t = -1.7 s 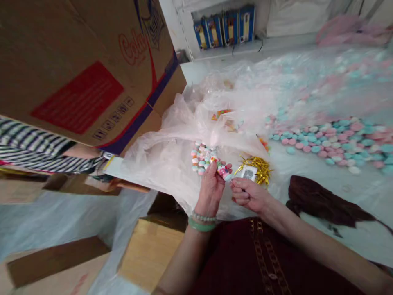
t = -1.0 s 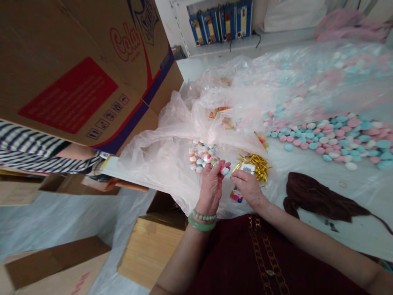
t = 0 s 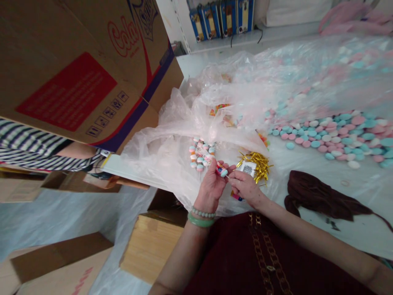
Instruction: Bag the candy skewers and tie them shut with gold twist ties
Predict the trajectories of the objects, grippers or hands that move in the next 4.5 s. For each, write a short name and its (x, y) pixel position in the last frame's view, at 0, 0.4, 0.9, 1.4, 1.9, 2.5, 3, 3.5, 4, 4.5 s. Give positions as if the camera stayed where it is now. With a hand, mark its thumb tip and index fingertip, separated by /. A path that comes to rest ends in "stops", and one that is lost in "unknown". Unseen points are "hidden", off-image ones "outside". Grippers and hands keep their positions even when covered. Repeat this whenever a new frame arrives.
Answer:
clear candy bag with colorful print: (211, 161) (213, 162) (215, 160) (216, 160) (218, 160) (218, 160) (220, 159) (220, 160) (218, 159) (216, 159)
left hand: (214, 157)/(221, 164) (211, 156)/(217, 159) (223, 160)/(224, 160) (216, 157)/(221, 155) (220, 154)/(225, 159) (218, 155)/(220, 155) (224, 158)/(228, 162) (228, 161)/(229, 166) (217, 154)/(222, 155) (222, 158)/(225, 162)
right hand: (230, 181)/(230, 185) (231, 181)/(230, 185) (232, 181)/(232, 186) (232, 176)/(231, 179) (231, 176)/(232, 179) (233, 176)/(232, 178) (235, 174)/(235, 175) (233, 173)/(235, 178) (233, 175)/(234, 178) (235, 176)/(236, 179)

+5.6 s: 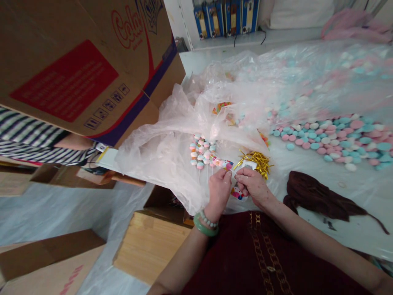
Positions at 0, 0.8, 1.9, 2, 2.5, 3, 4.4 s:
pastel marshmallow candy skewer: (219, 162) (220, 165) (232, 159) (228, 159) (217, 154) (234, 153) (238, 192)
clear candy bag with colorful print: (219, 162) (220, 165) (233, 158) (228, 157) (217, 153) (235, 151) (242, 193)
gold twist tie: hidden hidden hidden hidden (243, 152) (234, 166) (225, 189)
left hand: (232, 173)/(232, 182) (229, 164)/(233, 168) (229, 173)/(230, 181) (222, 171)/(224, 178) (219, 168)/(219, 172) (233, 165)/(231, 173) (226, 187)/(223, 192)

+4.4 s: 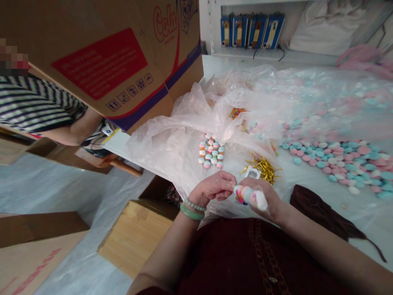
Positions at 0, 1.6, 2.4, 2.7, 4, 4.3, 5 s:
clear candy bag with colorful print: (251, 175) (250, 185) (236, 183) (223, 188) (215, 177) (214, 176) (211, 175)
pastel marshmallow candy skewer: (220, 157) (220, 157) (220, 157) (220, 157) (230, 145) (231, 151) (234, 152)
right hand: (238, 196)/(241, 196) (247, 193)/(249, 190) (244, 188)/(244, 185) (225, 182)/(227, 189) (243, 151)/(241, 152) (236, 158)/(234, 158) (247, 158)/(245, 161)

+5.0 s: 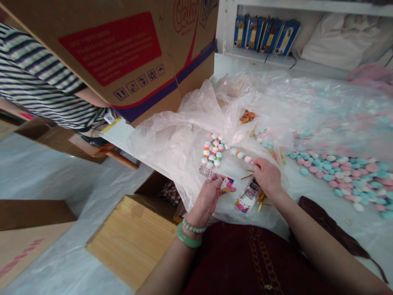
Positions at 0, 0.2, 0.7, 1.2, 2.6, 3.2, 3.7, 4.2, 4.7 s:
clear candy bag with colorful print: (217, 178) (217, 176) (208, 169) (212, 168) (226, 170) (215, 165) (211, 164) (213, 164) (214, 167)
pastel marshmallow candy skewer: (241, 156) (236, 159) (239, 168) (242, 158) hidden (240, 175) (239, 175) (236, 178) (236, 178)
left hand: (226, 176)/(226, 178) (227, 174)/(228, 175) (216, 166)/(217, 166) (223, 165)/(222, 170) (229, 167)/(229, 171) (215, 163)/(218, 164) (213, 161)/(215, 160) (220, 163)/(220, 164) (222, 166)/(220, 168)
right hand: (254, 163)/(252, 166) (251, 168)/(248, 170) (254, 177)/(251, 180) (249, 173)/(249, 176) unknown

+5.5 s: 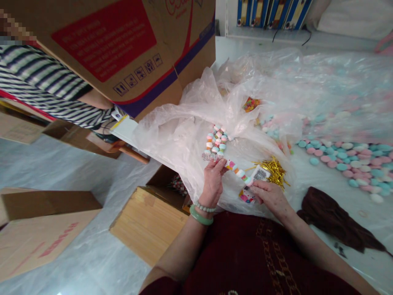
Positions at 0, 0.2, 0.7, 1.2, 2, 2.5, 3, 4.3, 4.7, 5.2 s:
clear candy bag with colorful print: (219, 161) (217, 159) (216, 161) (223, 158) (229, 162) (228, 161) (224, 161) (226, 159) (226, 159) (229, 161)
left hand: (227, 160)/(225, 161) (227, 159)/(225, 159) (226, 158)/(223, 158) (233, 160)/(230, 161) (235, 161)/(238, 164) (236, 161)/(239, 165) (226, 157)/(227, 158) (230, 155)/(232, 156) (232, 155)/(232, 157) (235, 158)/(236, 160)
right hand: (251, 186)/(247, 191) (253, 185)/(249, 184) (251, 185)/(248, 184) (252, 185)/(247, 186) (245, 184)/(244, 192) (245, 183)/(242, 191) (247, 184)/(244, 185) (243, 182)/(242, 183) (247, 183)/(240, 181) (243, 182)/(244, 183)

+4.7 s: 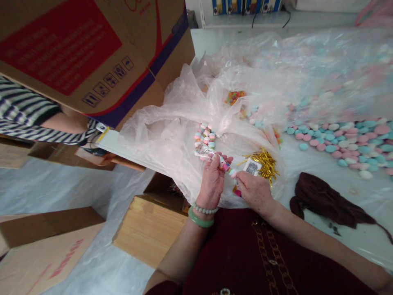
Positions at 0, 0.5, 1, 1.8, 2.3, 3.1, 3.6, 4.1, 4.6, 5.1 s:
clear candy bag with colorful print: (213, 158) (217, 160) (215, 157) (209, 156) (214, 155) (216, 155) (209, 154) (214, 149) (215, 145) (223, 150)
pastel marshmallow candy skewer: (223, 165) (223, 165) (218, 160) (215, 160) (217, 160) (219, 156) (212, 156) (215, 150) (216, 145) (224, 151)
left hand: (218, 154)/(220, 155) (223, 156)/(225, 158) (218, 154)/(223, 155) (211, 147)/(212, 150) (221, 150)/(224, 154) (213, 145)/(219, 150) (206, 141)/(209, 144) (219, 140)/(221, 144) (234, 153)/(230, 162) (241, 164)/(237, 168)
right hand: (238, 179)/(231, 178) (234, 178)/(235, 179) (229, 177)/(231, 178) (231, 174)/(232, 179) (226, 175)/(229, 175) (232, 174)/(235, 179) (230, 175)/(233, 176) (228, 170)/(230, 172) (239, 164)/(234, 161) (242, 167)/(232, 163)

